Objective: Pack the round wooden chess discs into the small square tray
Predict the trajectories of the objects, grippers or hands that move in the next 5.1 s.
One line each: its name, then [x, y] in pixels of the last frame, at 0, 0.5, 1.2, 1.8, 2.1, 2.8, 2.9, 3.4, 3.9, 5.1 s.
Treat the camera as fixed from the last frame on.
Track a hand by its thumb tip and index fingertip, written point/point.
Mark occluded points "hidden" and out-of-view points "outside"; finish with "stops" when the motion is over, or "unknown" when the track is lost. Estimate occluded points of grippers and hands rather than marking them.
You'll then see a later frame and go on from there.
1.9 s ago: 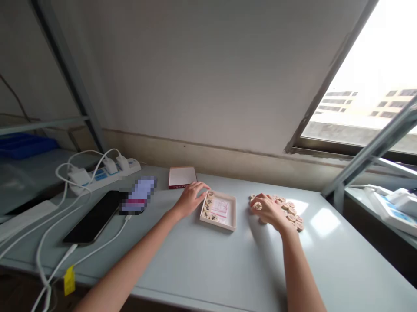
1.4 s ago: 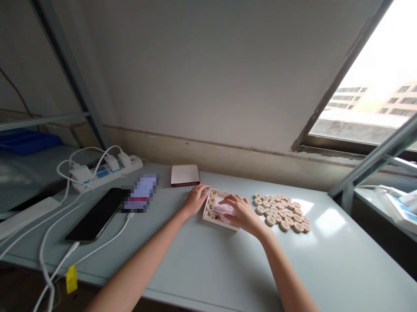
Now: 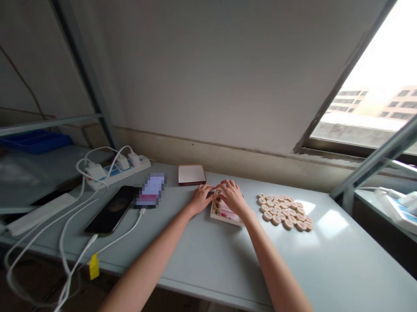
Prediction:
round wooden chess disc: [218, 192] [218, 195] [239, 187] [255, 194] [255, 197] hidden hidden hidden hidden hidden
round wooden chess disc: [217, 199] [217, 199] [217, 199] [217, 199] [218, 202] [256, 199] [257, 199] [257, 201] hidden hidden
round wooden chess disc: [216, 205] [216, 205] [216, 205] [216, 205] [216, 205] [216, 205] [216, 205] [217, 206] [257, 206] hidden
round wooden chess disc: [215, 211] [215, 211] [215, 211] [215, 211] [215, 211] [215, 211] [215, 211] [215, 211] [215, 211] [227, 207]
right hand: [219, 194]/[216, 189] [223, 198]/[220, 192] [239, 189]/[239, 185] [255, 196]/[252, 194] [229, 203]/[220, 196] [258, 201]/[255, 199] [259, 201]/[255, 197] [220, 209]/[216, 204] [260, 210]/[255, 206] [227, 211]/[226, 207]

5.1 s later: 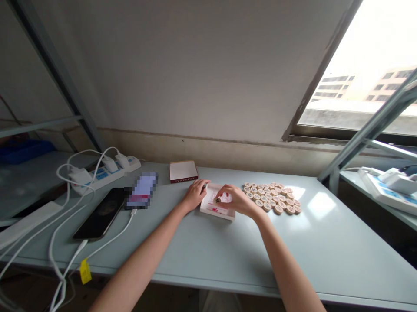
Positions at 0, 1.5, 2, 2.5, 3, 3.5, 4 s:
folded pink-printed chessboard sheet: [218, 205] [223, 194] [250, 229] [241, 229] [216, 203] [220, 208] [220, 208]
right hand: [219, 203]/[217, 199] [227, 194]/[227, 196] [255, 224]/[254, 209] [242, 216]/[242, 219] [224, 200]/[221, 193] [243, 188]/[243, 181] [241, 193]/[239, 185]

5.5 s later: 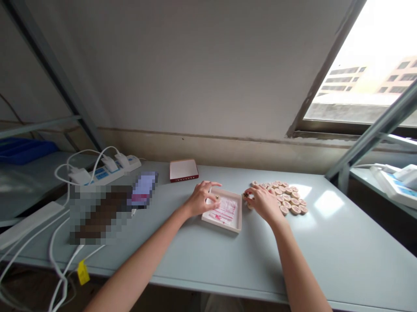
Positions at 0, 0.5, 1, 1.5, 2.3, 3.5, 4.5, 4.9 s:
round wooden chess disc: [248, 196] [226, 193] [220, 194] stops
round wooden chess disc: hidden hidden [250, 205] [241, 194] [227, 195] stops
round wooden chess disc: hidden hidden hidden hidden [257, 200] [236, 198] [233, 197] [231, 196]
round wooden chess disc: hidden hidden hidden hidden hidden hidden [225, 193] [210, 199]
left hand: [220, 204]/[218, 207] [216, 195]/[216, 198] [218, 204]/[224, 199] [218, 201]/[225, 196] [213, 192]/[218, 189] [211, 190]/[212, 190] [208, 189]/[213, 183] [213, 191]/[212, 181]
right hand: [247, 196]/[247, 195] [226, 195]/[225, 194] [249, 203]/[245, 197] [241, 197]/[239, 193] [257, 198]/[257, 195] [237, 199]/[235, 196] [227, 196]/[225, 191] [236, 188]/[233, 183]

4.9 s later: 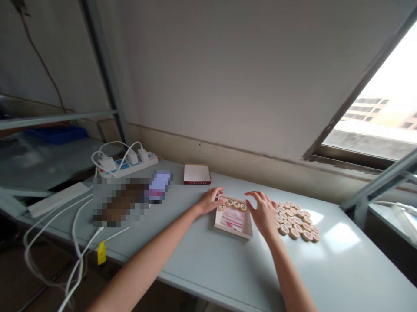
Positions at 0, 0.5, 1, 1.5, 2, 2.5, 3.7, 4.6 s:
round wooden chess disc: hidden [264, 214] [233, 212] [231, 209] stops
round wooden chess disc: hidden [262, 203] [262, 203] [262, 203] [258, 203] [249, 203] [236, 212] [236, 212]
left hand: [225, 200]/[225, 189] [227, 210]/[228, 197] [228, 203]/[229, 196] [230, 208]/[228, 194] [230, 211]/[229, 195] [230, 208]/[229, 194] [229, 207]/[229, 197] [227, 204]/[230, 197]
right hand: [250, 201]/[246, 196] [259, 212]/[261, 214] [229, 214]/[226, 209] [237, 208]/[234, 210] [258, 207]/[257, 201] [248, 205]/[249, 202] [258, 208]/[256, 202] [260, 206]/[256, 204]

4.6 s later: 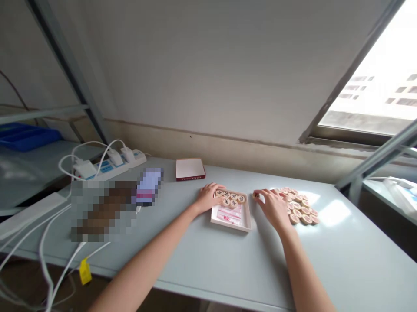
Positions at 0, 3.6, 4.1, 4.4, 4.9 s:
round wooden chess disc: [257, 197] [243, 207] stops
round wooden chess disc: hidden [245, 197] [220, 205] [219, 207] [217, 206]
left hand: [223, 197]/[225, 189] [181, 224]/[180, 226] [211, 202]/[206, 210] [219, 203]/[210, 211] [218, 204]/[210, 210]
right hand: [257, 196]/[253, 193] [246, 198]/[247, 195] [222, 208]/[218, 204] [223, 209]/[223, 209] [258, 193]/[259, 188]

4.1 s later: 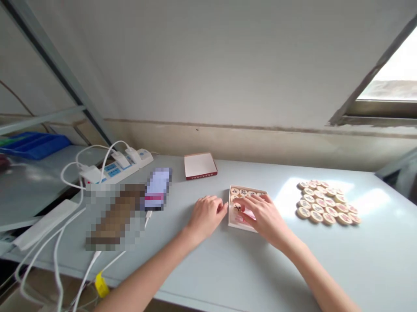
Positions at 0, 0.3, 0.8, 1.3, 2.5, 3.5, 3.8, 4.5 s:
round wooden chess disc: hidden hidden hidden [279, 197] [266, 194] [250, 190] stops
round wooden chess disc: hidden hidden hidden hidden hidden [298, 197] [298, 197] [264, 192]
left hand: [227, 204]/[222, 212] [236, 205]/[226, 213] [235, 205]/[226, 211] [238, 208]/[226, 214] [242, 194]/[233, 200] [236, 183]/[233, 188] stops
right hand: [240, 210]/[235, 206] [241, 211]/[241, 212] [284, 191]/[282, 185] [278, 199]/[272, 192] [271, 192]/[266, 193] [254, 195]/[250, 192] [252, 190]/[249, 188] [262, 194]/[258, 190]

